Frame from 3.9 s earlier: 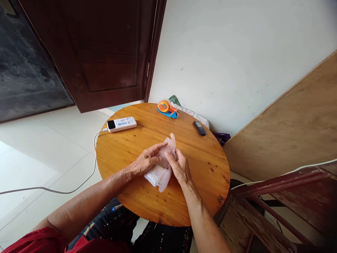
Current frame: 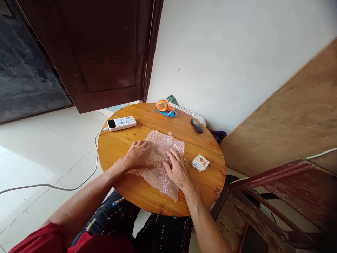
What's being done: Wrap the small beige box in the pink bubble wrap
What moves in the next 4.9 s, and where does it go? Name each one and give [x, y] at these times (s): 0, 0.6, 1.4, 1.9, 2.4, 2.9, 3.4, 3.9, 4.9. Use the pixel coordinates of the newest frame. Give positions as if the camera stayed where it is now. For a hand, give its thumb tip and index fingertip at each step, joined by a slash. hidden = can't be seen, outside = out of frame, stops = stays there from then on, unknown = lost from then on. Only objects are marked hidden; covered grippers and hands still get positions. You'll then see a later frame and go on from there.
small beige box: [200, 163] [200, 163] [204, 162] [170, 159] [166, 160] [164, 160] [164, 161] [165, 161] [169, 163]
left hand: [155, 166]/[154, 149] [167, 188]/[168, 171] [171, 198]/[171, 178] [173, 199]/[173, 176] [154, 179]/[155, 171] [154, 179]/[155, 171] [154, 179]/[155, 171] [153, 178]/[154, 167] [151, 170]/[153, 174]
right hand: [166, 162]/[165, 151] [173, 159]/[168, 150] [204, 164]/[208, 154] [172, 160]/[168, 151] [168, 165]/[169, 153] [169, 167]/[168, 153] [169, 168]/[168, 154] [168, 169]/[170, 152] [174, 164]/[172, 153]

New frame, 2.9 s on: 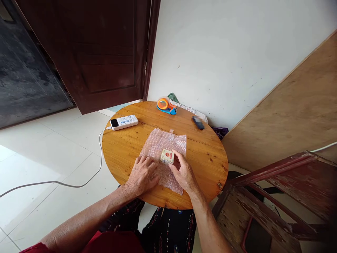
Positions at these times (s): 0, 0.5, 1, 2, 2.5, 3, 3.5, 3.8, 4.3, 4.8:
pink bubble wrap sheet: [162, 155] [163, 155] [163, 156] [164, 153] [171, 148] [170, 148] [170, 148] [171, 150] stops
left hand: [157, 175]/[158, 168] [157, 175]/[158, 168] [156, 175]/[157, 164] [155, 166]/[156, 170] [162, 150]/[165, 148] [164, 155]/[163, 155] [168, 155]/[167, 157] [168, 156]/[165, 157] [168, 156]/[168, 152] [167, 156]/[171, 151]
right hand: [171, 164]/[171, 150] [172, 164]/[171, 150] [171, 165]/[173, 149] [177, 160]/[174, 150] [174, 163]/[175, 155] [176, 159]/[173, 157] [177, 159]/[175, 161] [177, 159]/[178, 165] [179, 159]/[179, 161] [186, 160]/[183, 156]

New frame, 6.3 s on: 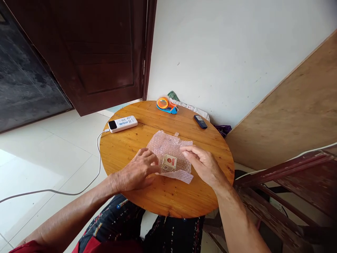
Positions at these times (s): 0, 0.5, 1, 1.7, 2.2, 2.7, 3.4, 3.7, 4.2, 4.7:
pink bubble wrap sheet: [170, 155] [165, 156] [168, 153] [171, 153] [171, 153] [170, 152] [170, 148] [168, 147] [167, 149] [174, 147]
left hand: [154, 174]/[159, 174] [149, 179]/[153, 181] [159, 169]/[158, 171] [165, 159]/[164, 159] [162, 158]/[163, 159] [162, 158]/[163, 158] [150, 154]/[153, 145] [150, 154]/[148, 146] [149, 154]/[150, 153] [167, 156]/[167, 155]
right hand: [183, 153]/[177, 152] [168, 166]/[164, 156] [168, 164]/[165, 153] [174, 161]/[174, 154] [176, 158]/[175, 155] [181, 157]/[179, 154] [165, 167]/[162, 161] [167, 164]/[161, 159] [165, 163]/[162, 161] [165, 165]/[165, 146]

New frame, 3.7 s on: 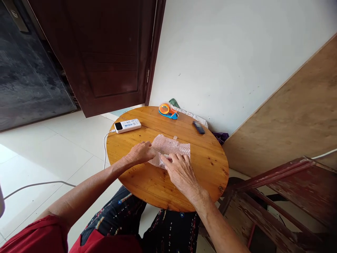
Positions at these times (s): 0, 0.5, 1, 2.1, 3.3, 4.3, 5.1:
pink bubble wrap sheet: [168, 149] [168, 150] [174, 148] [175, 157] [175, 157] [172, 151] [172, 153]
left hand: [151, 155]/[150, 147] [150, 155]/[152, 154] [167, 157]/[167, 156] [169, 162]/[167, 164] [168, 162]/[167, 165] [169, 162]/[170, 150] [167, 164]/[172, 157]
right hand: [167, 164]/[161, 159] [165, 163]/[162, 161] [165, 165]/[166, 148] [177, 161]/[185, 151] [175, 160]/[179, 151] [169, 164]/[171, 148] [176, 155]/[176, 155]

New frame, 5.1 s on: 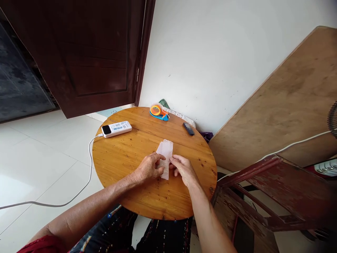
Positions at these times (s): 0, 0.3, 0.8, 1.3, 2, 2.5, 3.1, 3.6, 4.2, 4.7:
pink bubble wrap sheet: [165, 156] [165, 155] [166, 156] [164, 169] [164, 164] [165, 163] [166, 161] [166, 162] [165, 161] [163, 160]
left hand: [160, 168]/[165, 160] [161, 169]/[165, 167] [160, 168]/[166, 166] [158, 164]/[159, 153] [161, 168]/[160, 163] [166, 161]/[163, 152] [166, 165]/[163, 147] [166, 163]/[164, 145] [166, 160]/[163, 145] [164, 155]/[162, 145]
right hand: [169, 158]/[169, 157] [164, 153]/[165, 154] [165, 156]/[164, 159] [165, 170]/[159, 163] [167, 164]/[168, 174] [164, 165]/[164, 156] [171, 155]/[167, 154] [168, 153]/[165, 153] [168, 153]/[164, 154] [169, 158]/[162, 154]

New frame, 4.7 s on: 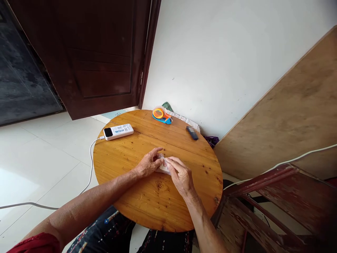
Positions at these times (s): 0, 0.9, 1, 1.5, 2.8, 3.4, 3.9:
left hand: [164, 159]/[163, 149] [163, 165]/[165, 163] [162, 165]/[164, 164] [161, 164]/[164, 164] [150, 152]/[152, 154] [158, 163]/[159, 162] [161, 167]/[164, 161]
right hand: [170, 163]/[163, 159] [167, 168]/[162, 159] [167, 168]/[163, 159] [167, 168]/[162, 162] [183, 162]/[182, 162] [178, 160]/[177, 160] [168, 147]/[169, 153]

